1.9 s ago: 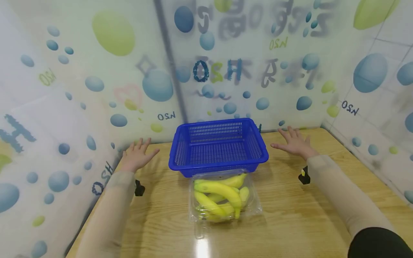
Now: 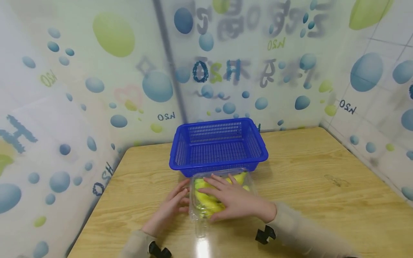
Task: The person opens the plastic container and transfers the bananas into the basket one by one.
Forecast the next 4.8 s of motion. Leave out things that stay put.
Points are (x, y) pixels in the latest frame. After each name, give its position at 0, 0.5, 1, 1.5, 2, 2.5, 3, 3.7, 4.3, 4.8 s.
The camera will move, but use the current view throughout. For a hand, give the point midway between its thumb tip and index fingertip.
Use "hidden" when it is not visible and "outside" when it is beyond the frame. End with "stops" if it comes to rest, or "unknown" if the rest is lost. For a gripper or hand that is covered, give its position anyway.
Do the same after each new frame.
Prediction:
left hand: (185, 185) (185, 189) (186, 192) stops

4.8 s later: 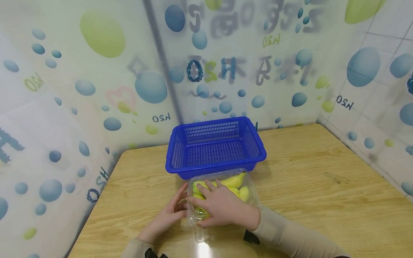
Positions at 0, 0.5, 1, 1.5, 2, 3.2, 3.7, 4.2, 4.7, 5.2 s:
right hand: (188, 211) (188, 211) (188, 211) (188, 211) (191, 209) (201, 204) (207, 198) (212, 194) (218, 191) (221, 189)

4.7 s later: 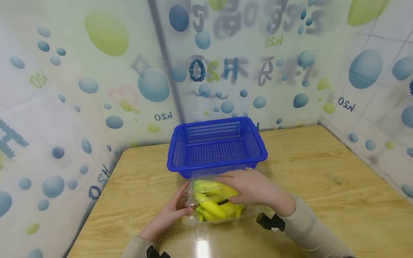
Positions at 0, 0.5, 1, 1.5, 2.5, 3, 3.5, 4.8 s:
clear plastic clamshell container: (222, 197) (222, 198) (222, 199) (223, 202) (224, 206) (226, 209) (226, 210) (228, 213)
yellow banana: hidden hidden hidden (223, 195) (225, 200) (226, 205) (226, 207) (214, 220)
right hand: (219, 189) (222, 188) (225, 190) (225, 187) (226, 175) (230, 169) (235, 165) (267, 175)

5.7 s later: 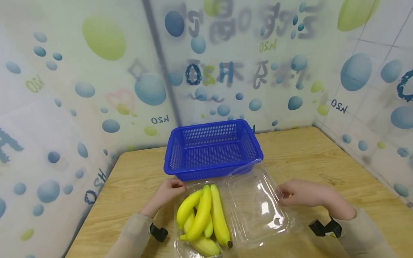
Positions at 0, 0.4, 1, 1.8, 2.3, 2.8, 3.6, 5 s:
yellow banana: (203, 214) (203, 212) (204, 207) stops
left hand: (183, 189) (181, 188) (182, 183) (181, 183) (174, 189) (174, 194) (176, 197) (176, 197)
right hand: (277, 202) (279, 206) (276, 205) (274, 207) (257, 193) (213, 197) (199, 208) (196, 216)

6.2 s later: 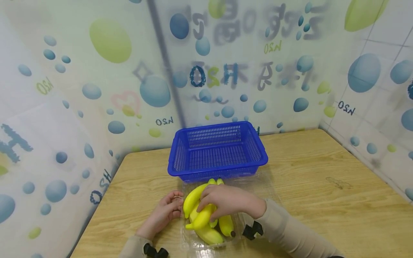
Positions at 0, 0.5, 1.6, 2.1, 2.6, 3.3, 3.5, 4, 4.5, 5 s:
yellow banana: (207, 208) (208, 206) (209, 204) (210, 203) (211, 203) (212, 199) (213, 198) (214, 196) (215, 194) (216, 192)
right hand: (201, 217) (201, 215) (203, 212) (203, 212) (204, 211) (206, 207) (207, 206) (208, 203) (208, 201) (210, 198)

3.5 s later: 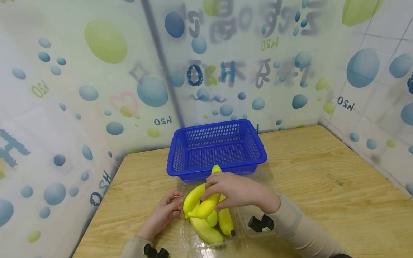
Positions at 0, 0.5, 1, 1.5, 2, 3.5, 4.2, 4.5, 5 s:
yellow banana: (212, 198) (213, 196) (214, 194) (215, 191) (216, 188) (220, 177) (224, 170) (225, 168) (224, 163)
right hand: (206, 206) (207, 203) (207, 201) (209, 198) (209, 195) (214, 181) (217, 174) (218, 173) (218, 167)

